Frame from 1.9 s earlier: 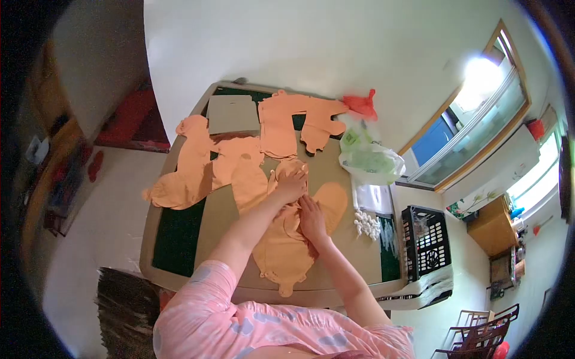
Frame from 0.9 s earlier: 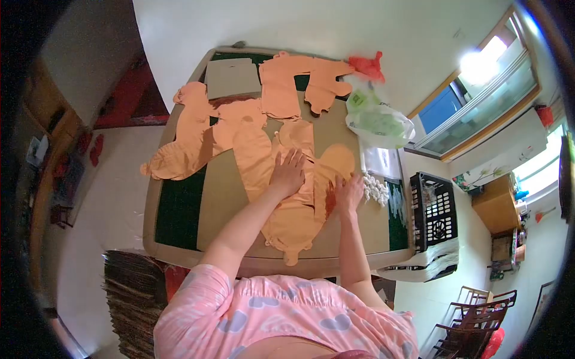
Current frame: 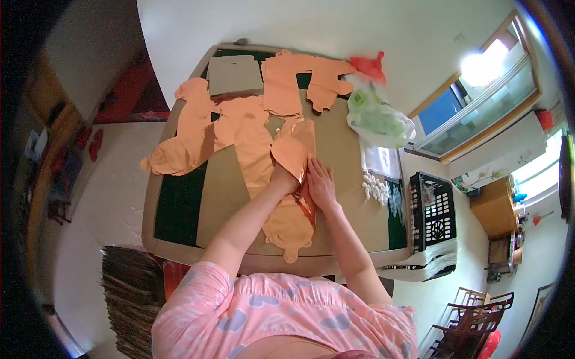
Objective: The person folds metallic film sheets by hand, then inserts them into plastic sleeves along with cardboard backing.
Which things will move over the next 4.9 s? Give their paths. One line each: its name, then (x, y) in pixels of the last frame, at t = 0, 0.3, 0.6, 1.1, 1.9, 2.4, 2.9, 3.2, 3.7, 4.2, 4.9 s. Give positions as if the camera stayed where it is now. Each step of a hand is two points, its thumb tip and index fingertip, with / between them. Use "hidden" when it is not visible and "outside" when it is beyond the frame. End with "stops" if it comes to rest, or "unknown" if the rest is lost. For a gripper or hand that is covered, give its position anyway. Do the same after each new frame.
rose-gold foil balloon sheet: (289, 196) (288, 187) (284, 180) (284, 183) (284, 186) (285, 192) (282, 184) (286, 185) (283, 187) (279, 187) (291, 187)
left hand: (302, 170)/(302, 153) (285, 145)/(284, 133) (302, 189)/(302, 173) (301, 191)/(300, 176) (302, 192)/(301, 173) (288, 172)/(282, 156) (278, 140)/(272, 139) (298, 147)/(298, 143) (252, 139)/(241, 134) (241, 147)/(233, 144) (286, 150)/(280, 137)
right hand: (309, 175)/(311, 160) (309, 174)/(310, 162) (309, 175)/(310, 162) (322, 215)/(309, 202) (320, 195)/(316, 181) (306, 168)/(305, 156) (305, 169)/(305, 157) (305, 169)/(304, 157) (304, 172)/(298, 157) stops

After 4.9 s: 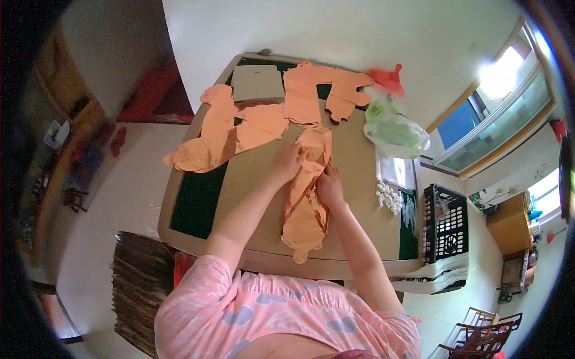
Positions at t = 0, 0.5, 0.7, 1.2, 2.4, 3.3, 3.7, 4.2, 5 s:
left hand: (303, 155)/(298, 143) (299, 162)/(293, 147) (296, 144)/(286, 135) (287, 130)/(279, 128) (304, 174)/(300, 158) (308, 170)/(309, 155) (303, 166)/(298, 149) (288, 213)/(287, 184) (276, 216)/(276, 177)
right hand: (319, 179)/(317, 166) (320, 177)/(318, 166) (320, 177)/(316, 165) (319, 177)/(315, 164) (320, 178)/(317, 167) (321, 164)/(320, 154) (317, 166)/(315, 159) stops

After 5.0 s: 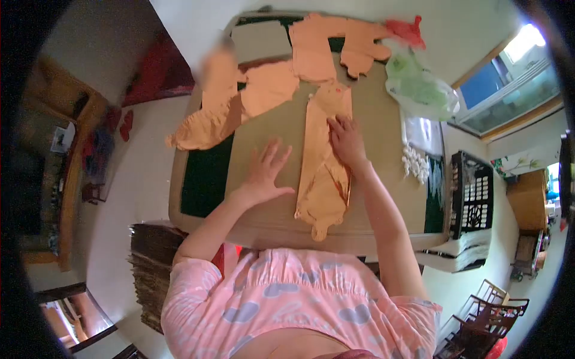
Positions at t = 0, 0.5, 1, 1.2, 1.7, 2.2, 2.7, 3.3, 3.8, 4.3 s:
rose-gold foil balloon sheet: (324, 162) (326, 155) (326, 156) (326, 156) (327, 130) (328, 129) (328, 129) (325, 131) (326, 181) (323, 184)
gray cardboard backing sheet: (261, 39) (261, 39) (260, 37) (278, 57) (316, 167) (324, 168) stops
left hand: (291, 190)/(288, 147) (257, 64)/(257, 52) (248, 57)/(248, 53) (255, 75)/(252, 69) (301, 193)/(301, 184) (307, 183)/(307, 165) (307, 186)/(308, 166) (305, 191)/(306, 169) (308, 191)/(306, 168) (299, 180)/(302, 165)
right hand: (334, 130)/(332, 119) (334, 130)/(332, 118) (335, 129)/(332, 116) (335, 129)/(334, 118) (353, 122)/(350, 112) (355, 171)/(351, 158) (356, 154)/(356, 146) (340, 115)/(346, 121) (357, 150)/(353, 140) (332, 161)/(329, 148)

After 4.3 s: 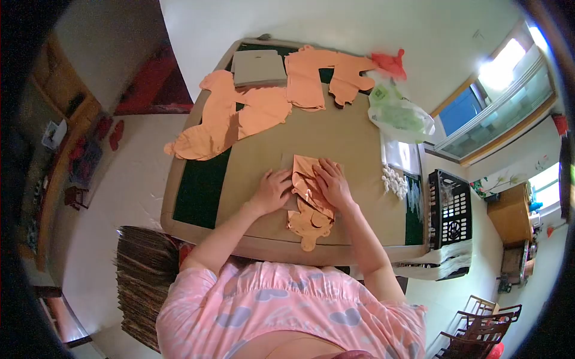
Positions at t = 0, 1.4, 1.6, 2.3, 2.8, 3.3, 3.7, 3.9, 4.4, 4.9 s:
rose-gold foil balloon sheet: (312, 196) (314, 199) (313, 200) (314, 192) (320, 175) (318, 163) stops
gray cardboard backing sheet: (310, 183) (311, 188) (310, 189) (315, 182) (358, 192) (326, 207) (322, 207) stops
left hand: (289, 194)/(292, 180) (297, 190)/(298, 174) (297, 190)/(297, 175) (297, 183)/(297, 168) (300, 169)/(300, 155) (302, 170)/(301, 156) (297, 161)/(300, 151) (295, 168)/(304, 165) (299, 168)/(303, 164) (308, 163)/(313, 157)
right hand: (319, 177)/(317, 166) (341, 197)/(344, 195) (334, 195)/(341, 192) (342, 177)/(348, 176) (386, 188)/(386, 185) (358, 196)/(361, 191) (317, 202)/(316, 188) (317, 201)/(316, 188) (320, 184)/(317, 176) (320, 186)/(315, 174)

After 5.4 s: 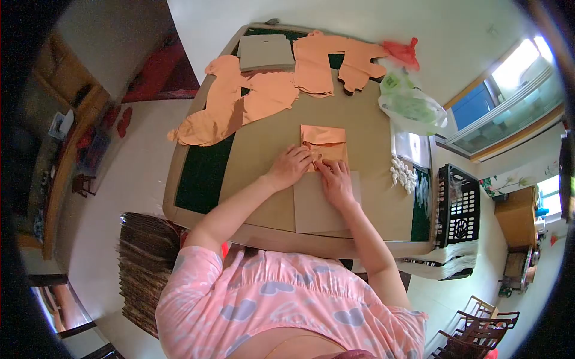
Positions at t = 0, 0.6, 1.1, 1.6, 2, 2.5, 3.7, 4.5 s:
rose-gold foil balloon sheet: (323, 148) (323, 148) (324, 150) (325, 147) (326, 147) (332, 146) (323, 182) (319, 184)
left hand: (307, 168)/(311, 158) (303, 148)/(297, 145) (311, 153)/(300, 147) (312, 156)/(302, 152) (314, 153)/(309, 152) (314, 158)/(312, 154) (304, 173)/(309, 169) (291, 169)/(293, 162)
right hand: (324, 175)/(319, 163) (326, 176)/(319, 164) (326, 177)/(320, 164) (326, 175)/(319, 164) (332, 200)/(329, 186) (323, 196)/(321, 182) (333, 201)/(325, 180) (317, 179)/(316, 164)

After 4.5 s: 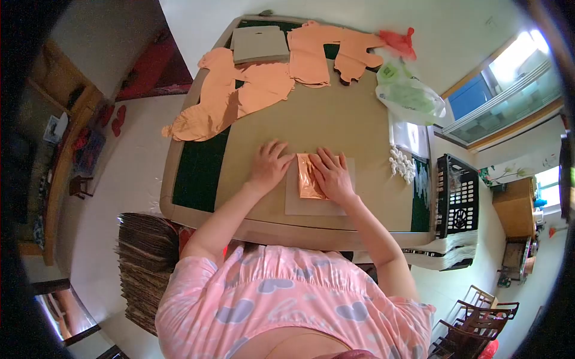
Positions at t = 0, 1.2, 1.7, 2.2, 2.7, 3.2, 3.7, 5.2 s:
left hand: (288, 162)/(290, 154) (317, 170)/(308, 148) (328, 184)/(322, 156) unknown
right hand: (315, 171)/(314, 155) (329, 172)/(333, 154) (355, 165)/(358, 152) (340, 157)/(342, 150) (345, 170)/(351, 153) (338, 204)/(339, 185) (335, 187)/(338, 169) (342, 175)/(349, 159)

